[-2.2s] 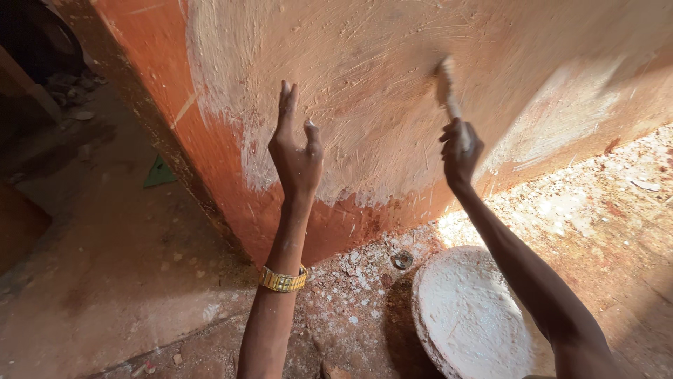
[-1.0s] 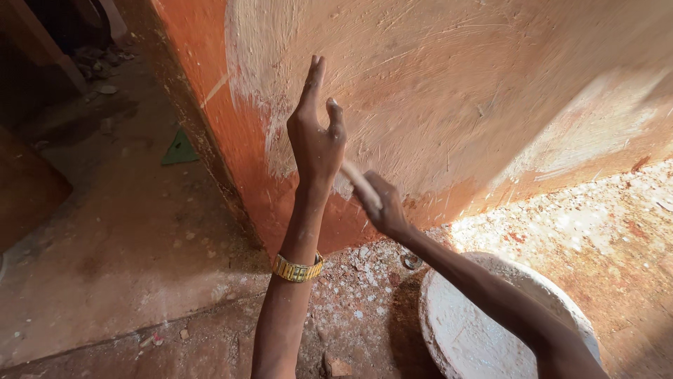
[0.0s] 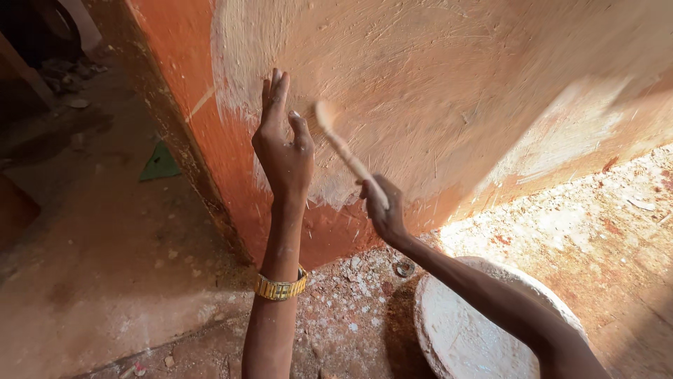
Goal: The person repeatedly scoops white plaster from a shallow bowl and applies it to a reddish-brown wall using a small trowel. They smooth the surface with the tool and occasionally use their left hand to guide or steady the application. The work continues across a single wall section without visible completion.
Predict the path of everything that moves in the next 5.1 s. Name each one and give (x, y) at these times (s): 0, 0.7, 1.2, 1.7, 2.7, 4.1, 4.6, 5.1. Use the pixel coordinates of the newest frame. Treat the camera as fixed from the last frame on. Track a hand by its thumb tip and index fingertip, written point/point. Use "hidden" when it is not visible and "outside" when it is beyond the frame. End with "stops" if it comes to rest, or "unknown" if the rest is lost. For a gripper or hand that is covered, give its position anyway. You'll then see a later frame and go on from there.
plaster-covered brush with wooden handle: (345, 154) (446, 104) (392, 122) (460, 96) (455, 109) (441, 155) (484, 148) (430, 186)
left hand: (288, 117)/(283, 74) (288, 117)/(280, 76) (284, 106)/(275, 72) (278, 110)/(272, 75) (288, 122)/(291, 81) (345, 149)/(350, 109) (363, 156)/(366, 116) (355, 156)/(358, 114)
right hand: (365, 174)/(355, 178) (450, 119)/(437, 122) (404, 135)/(396, 138) (473, 115)/(457, 122) (457, 129)/(451, 132) (448, 160)/(450, 166) (491, 156)/(480, 167) (435, 193)/(438, 200)

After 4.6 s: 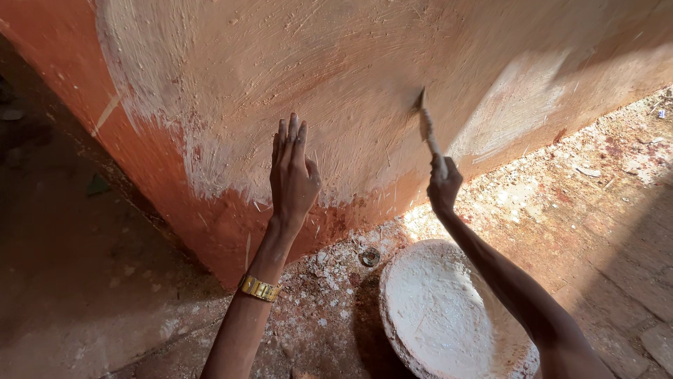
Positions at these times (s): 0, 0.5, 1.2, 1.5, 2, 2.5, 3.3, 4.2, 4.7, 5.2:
plaster-covered brush with wooden handle: (429, 133) (379, 175) (331, 188) (411, 127) (504, 135) (478, 309) (448, 323) (469, 292) (437, 119) (382, 112)
left hand: (306, 151)/(303, 110) (299, 151)/(295, 108) (297, 143)/(291, 100) (270, 140)/(262, 97) (321, 154)/(324, 121) (412, 287)/(418, 248) (402, 303)/(423, 263) (429, 193)/(441, 174) unknown
right hand: (435, 139)/(427, 151) (384, 182)/(389, 188) (347, 198)/(353, 206) (417, 128)/(414, 141) (517, 134)/(507, 153) (500, 310)/(500, 322) (467, 315)/(456, 324) (495, 286)/(487, 287) (476, 136)/(463, 142) unknown

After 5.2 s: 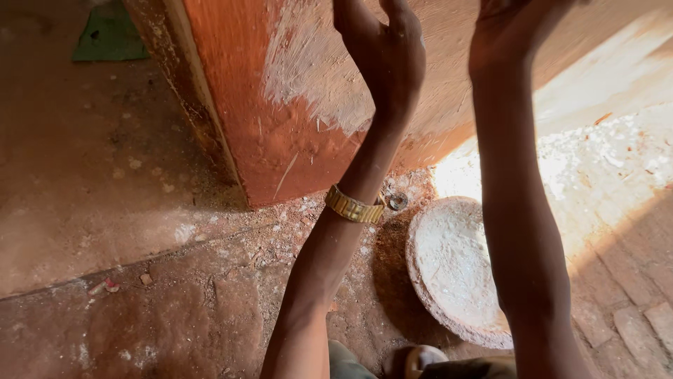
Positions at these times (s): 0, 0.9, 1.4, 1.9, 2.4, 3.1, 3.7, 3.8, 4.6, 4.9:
plaster-covered brush with wooden handle: (508, 38) outside outside outside outside (312, 51) outside outside outside (354, 1)

